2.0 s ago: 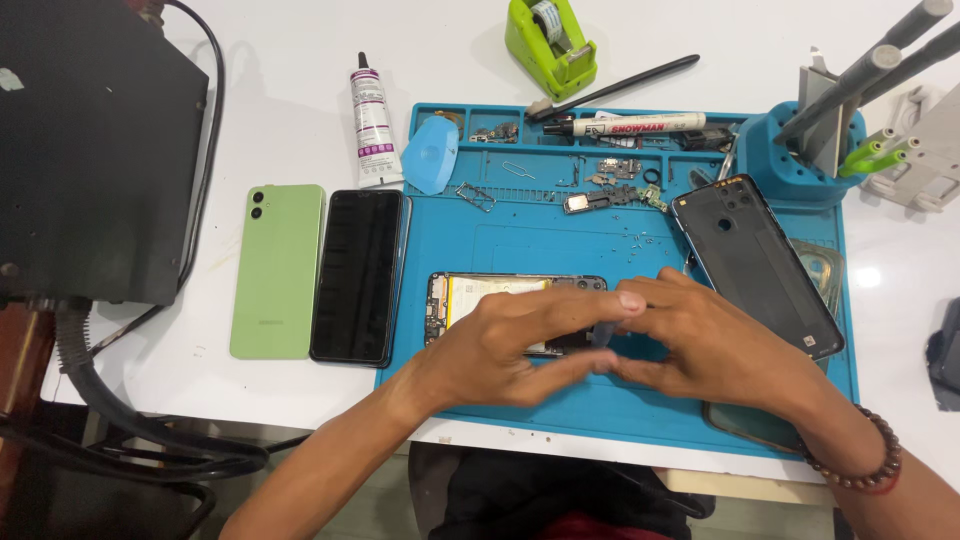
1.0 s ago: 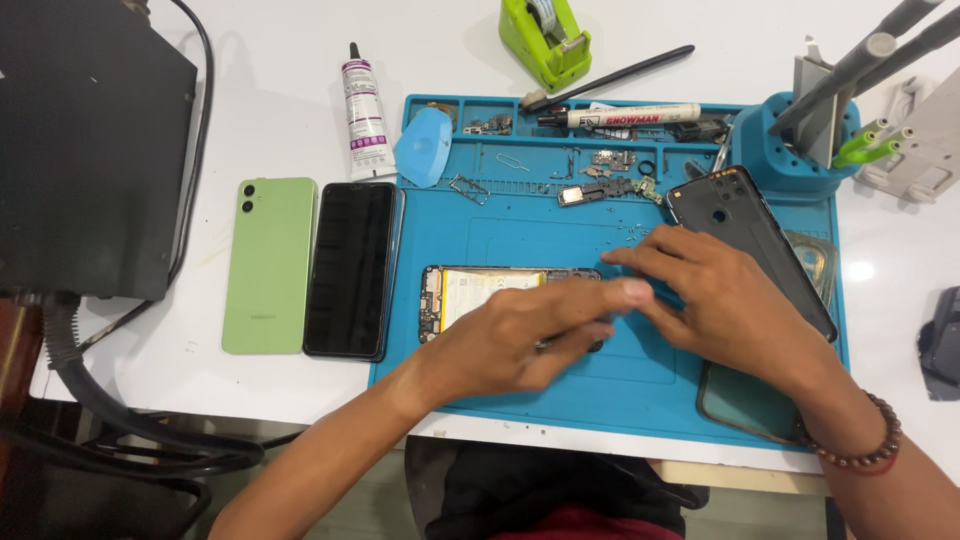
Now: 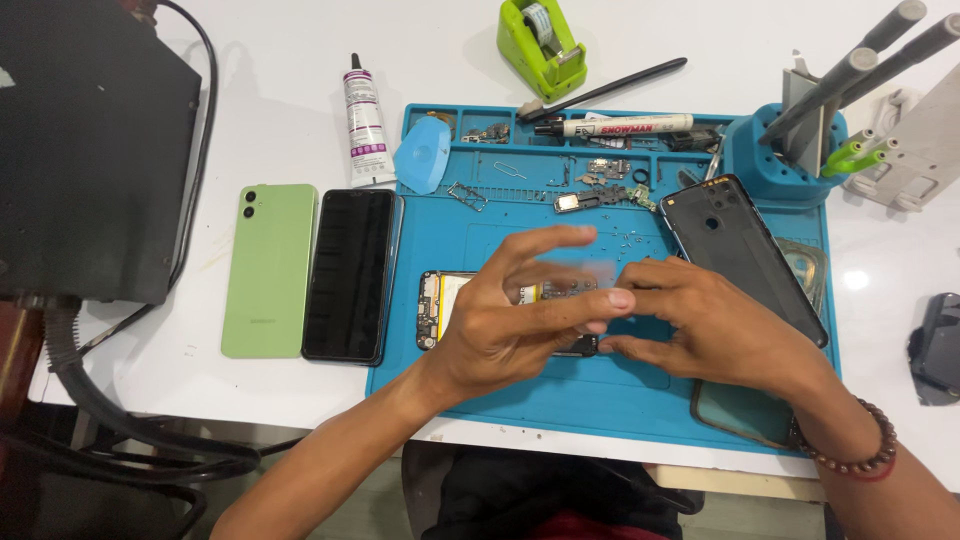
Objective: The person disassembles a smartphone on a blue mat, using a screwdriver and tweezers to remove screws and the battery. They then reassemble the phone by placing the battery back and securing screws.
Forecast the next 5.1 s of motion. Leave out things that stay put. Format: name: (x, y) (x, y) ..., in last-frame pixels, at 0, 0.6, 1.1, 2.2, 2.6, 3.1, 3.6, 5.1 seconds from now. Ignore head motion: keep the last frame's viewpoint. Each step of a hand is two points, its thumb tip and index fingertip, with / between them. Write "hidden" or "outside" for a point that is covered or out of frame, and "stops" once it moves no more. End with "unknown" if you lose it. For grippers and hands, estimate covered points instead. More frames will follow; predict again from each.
blue precision screwdriver: (598, 321) (598, 313) (570, 271) (554, 281) (560, 303) (556, 333) (553, 330) (507, 233)
left hand: (599, 335)/(614, 305) (597, 348)/(615, 287) (584, 303)/(558, 216) (565, 323)/(572, 229) (560, 341)/(586, 270) (557, 352)/(577, 325) (556, 354)/(569, 320) (531, 258)/(491, 166)
right hand: (616, 356)/(607, 320) (616, 354)/(599, 317) (612, 336)/(608, 319) (620, 266)/(615, 248) (619, 275)/(619, 255) (604, 325)/(591, 302) (587, 370)/(588, 339) (581, 373)/(572, 276)

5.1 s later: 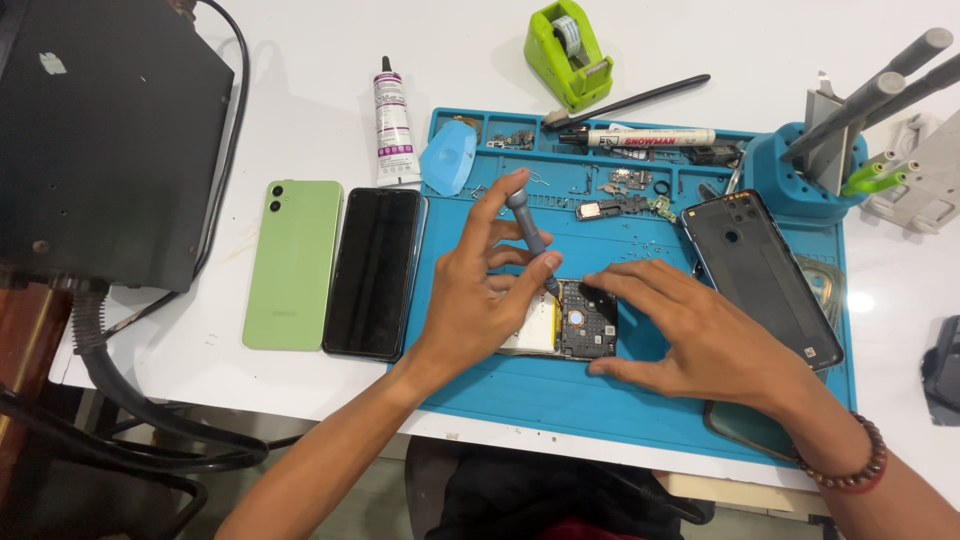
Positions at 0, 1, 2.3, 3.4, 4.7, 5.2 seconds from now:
blue precision screwdriver: (531, 237) (512, 232) (601, 234) (598, 244) (568, 213) (561, 211)
left hand: (553, 263)/(520, 171) (535, 247)/(487, 160) (605, 270)/(625, 191) (602, 237)/(622, 205) (589, 249)/(558, 152) (581, 241)/(546, 149)
right hand: (596, 378)/(591, 283) (595, 366)/(596, 290) (597, 368)/(613, 262) (596, 366)/(617, 272) (599, 376)/(606, 258) (600, 365)/(618, 276)

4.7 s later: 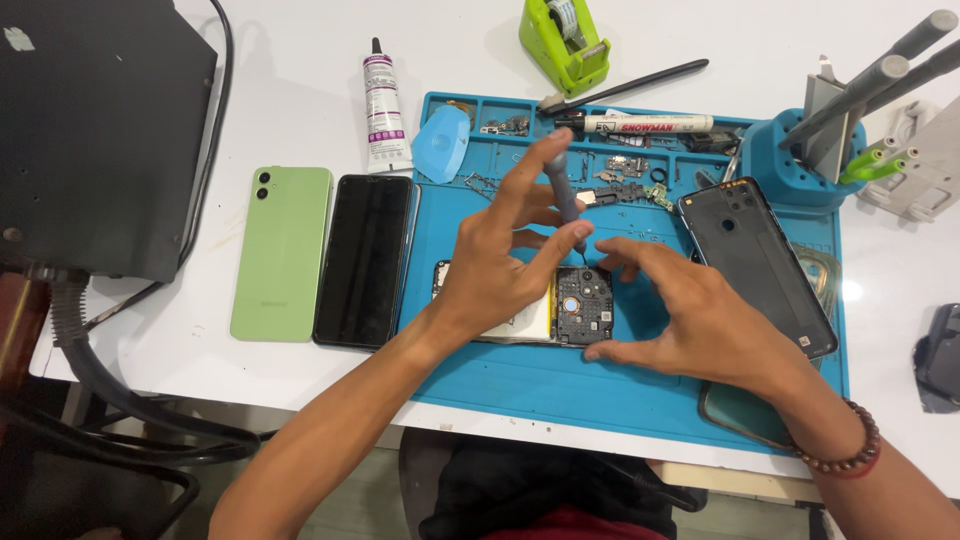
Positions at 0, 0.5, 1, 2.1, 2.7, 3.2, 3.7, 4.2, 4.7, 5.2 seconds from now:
blue precision screwdriver: (566, 198) (559, 196) (596, 223) (601, 237) (589, 215) (538, 182) (471, 148) (511, 166) (520, 165) (528, 250)
black motherboard cover plate: (583, 306) (583, 306) (583, 306) (583, 306) (586, 305) (586, 292) (536, 197) stops
left hand: (586, 236)/(556, 134) (577, 228)/(543, 131) (592, 260)/(609, 177) (604, 237)/(627, 201) (603, 252)/(599, 156) (562, 207)/(508, 111) (499, 157)/(400, 76) (535, 183)/(460, 95) (545, 186)/(515, 106) (503, 252)/(517, 237)
right hand: (595, 365)/(602, 246) (596, 354)/(615, 264) (598, 357)/(626, 283) (597, 354)/(630, 285) (597, 351)/(643, 299) (596, 340)/(642, 287) (534, 240)/(566, 192) (589, 231)/(590, 221) (602, 362)/(593, 245) (595, 368)/(603, 275)

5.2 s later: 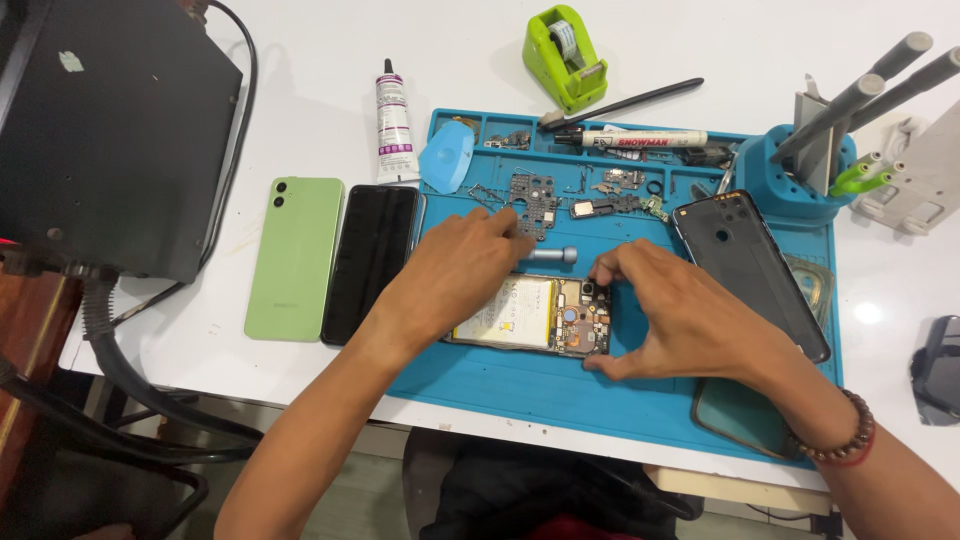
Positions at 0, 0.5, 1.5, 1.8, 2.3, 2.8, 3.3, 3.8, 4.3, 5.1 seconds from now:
blue precision screwdriver: (528, 253) (514, 239) stops
opened smartphone with white battery: (523, 315) (540, 314) (556, 324) (564, 316) (564, 310) (568, 299) stops
black phone back cover: (751, 276) (751, 276) (758, 301) (875, 288) (857, 277) stops
thin metal pry tool: hidden hidden (709, 234) (711, 229) (702, 241) (709, 214) (693, 222) (685, 232) stops
left hand: (506, 257)/(520, 243) (558, 293)/(554, 278) (558, 298)/(550, 286) (581, 300)/(565, 275) (580, 290)/(569, 253) (569, 277)/(551, 252) stops
right hand: (592, 370)/(601, 280) (616, 373)/(611, 277) (689, 247)/(685, 215) (713, 261)/(723, 252) (722, 261)/(701, 235) (728, 197)/(735, 182) (709, 208)/(717, 193) (708, 213)/(709, 204) (710, 207)/(707, 214) (708, 205)/(711, 213)

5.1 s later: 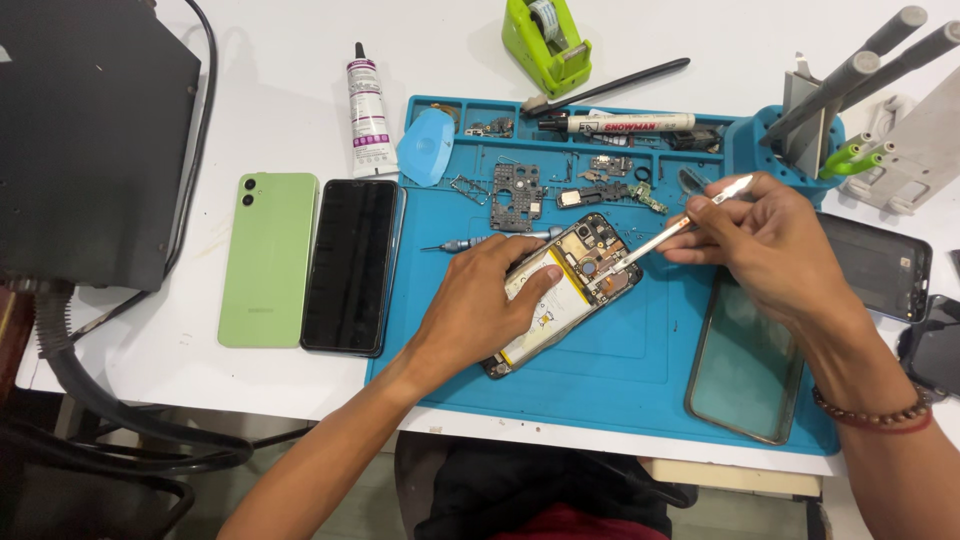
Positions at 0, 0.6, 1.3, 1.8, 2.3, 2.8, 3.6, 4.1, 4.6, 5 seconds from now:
thin metal pry tool: (675, 228) (704, 222) (681, 226) (680, 227) (677, 232) (681, 224) (700, 212) (683, 210) (682, 212) (670, 224)
right hand: (700, 196)/(702, 203) (713, 209)/(738, 187) (709, 198)/(712, 198) (712, 196)/(716, 195) (706, 202)/(705, 206) (708, 198)/(715, 189) (727, 190)/(739, 167) (710, 192)/(738, 171) (691, 196)/(724, 170) (668, 214)/(705, 184)

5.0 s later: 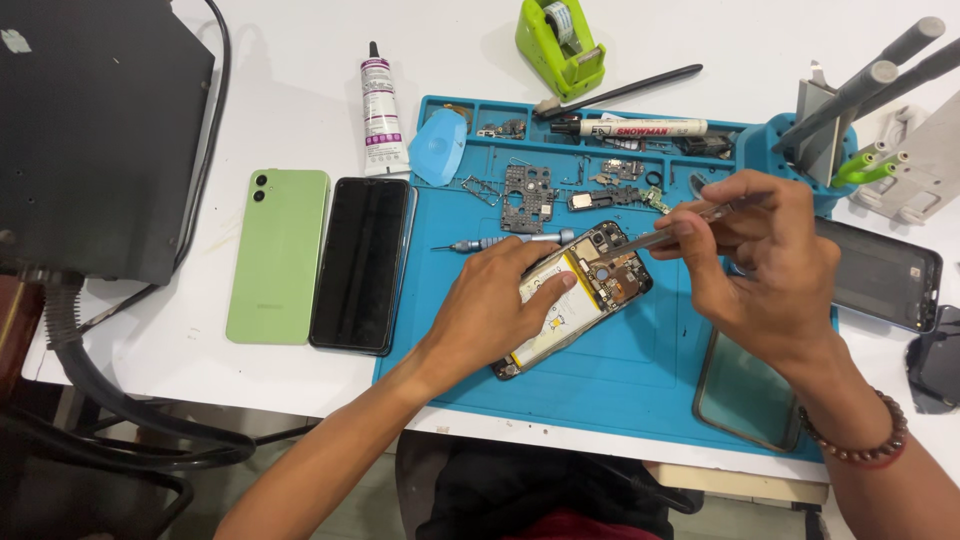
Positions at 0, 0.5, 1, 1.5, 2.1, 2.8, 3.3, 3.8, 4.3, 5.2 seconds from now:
opened smartphone with white battery: (567, 299) (571, 298) (569, 300) (563, 295) (551, 257) (550, 252) (540, 249) (544, 252) (542, 255) (555, 263)
thin metal pry tool: (684, 228) (684, 208) (699, 225) (798, 193) (737, 246) (720, 265) (691, 223) (680, 225) (694, 222) (697, 228)
left hand: (568, 277)/(557, 250) (570, 277)/(558, 248) (593, 265)/(555, 276) (568, 262)/(544, 267) (578, 266)/(541, 215) (577, 267)/(535, 216) (578, 262)/(526, 213) (598, 282)/(528, 212) (586, 293)/(524, 215) (606, 299)/(536, 221)
right hand: (682, 218)/(721, 189) (703, 185)/(715, 171) (731, 203)/(765, 170) (862, 156)/(863, 150) (726, 236)/(773, 211) (694, 255)/(747, 232) (709, 205)/(717, 195) (703, 204)/(707, 201) (704, 206)/(724, 197) (623, 279)/(615, 252)

